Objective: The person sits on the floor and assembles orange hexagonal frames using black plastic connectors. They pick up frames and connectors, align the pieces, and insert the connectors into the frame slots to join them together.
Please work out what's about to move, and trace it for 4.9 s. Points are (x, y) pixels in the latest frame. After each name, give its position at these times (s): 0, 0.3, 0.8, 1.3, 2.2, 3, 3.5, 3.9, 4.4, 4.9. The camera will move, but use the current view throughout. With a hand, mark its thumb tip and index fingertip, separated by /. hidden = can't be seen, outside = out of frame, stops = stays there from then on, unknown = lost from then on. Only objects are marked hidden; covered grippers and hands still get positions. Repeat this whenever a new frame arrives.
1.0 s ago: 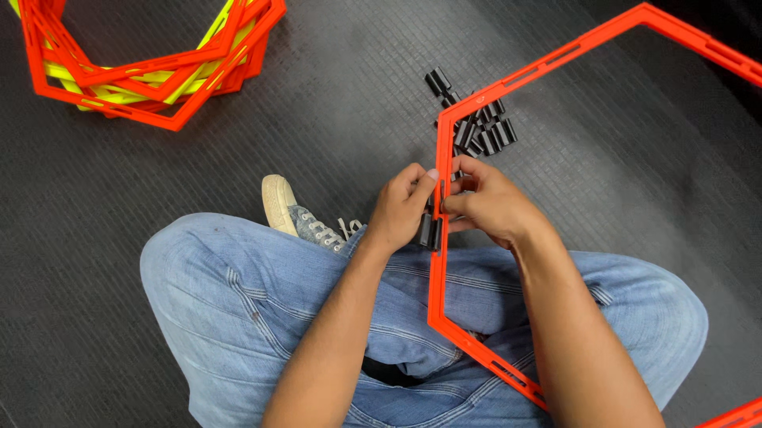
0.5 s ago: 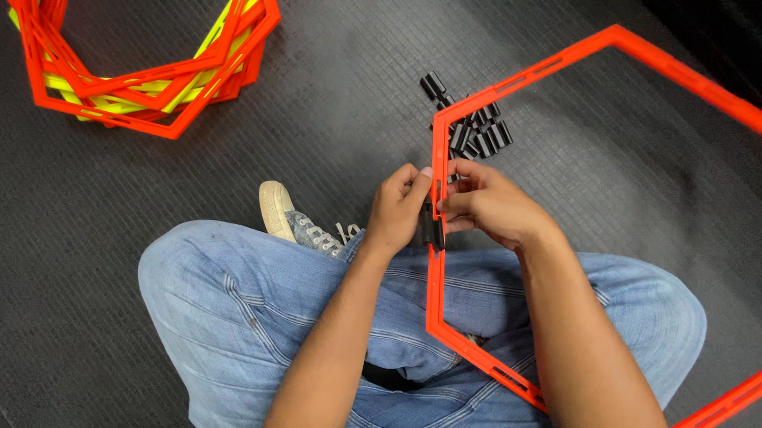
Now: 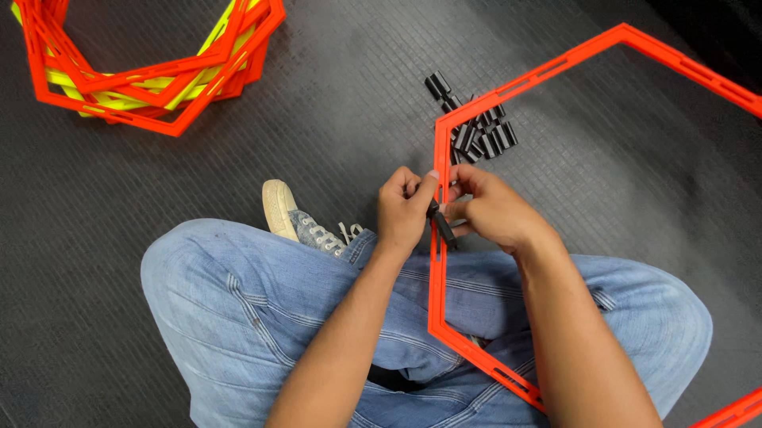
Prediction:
orange polygonal plastic frame: (637, 244) (592, 259) (606, 258) (609, 265) (660, 241) outside outside outside stops
black plastic connector: (442, 224) (445, 216) (423, 201) (415, 177) (495, 139) hidden hidden hidden hidden hidden
left hand: (432, 177)/(415, 196) (427, 173)/(423, 200) (401, 160)/(405, 191) (382, 150)/(398, 170) (426, 181)/(419, 156) (5, 97)/outside (55, 96)/(43, 104) (66, 82)/(56, 93) (128, 90)/(98, 100) (222, 91)/(196, 54)
right hand: (439, 209)/(435, 191) (436, 205)/(427, 192) (439, 183)/(431, 185) (437, 162)/(424, 160) (509, 137)/(509, 140) (397, 177)/(389, 111) (402, 215)/(401, 219) unknown

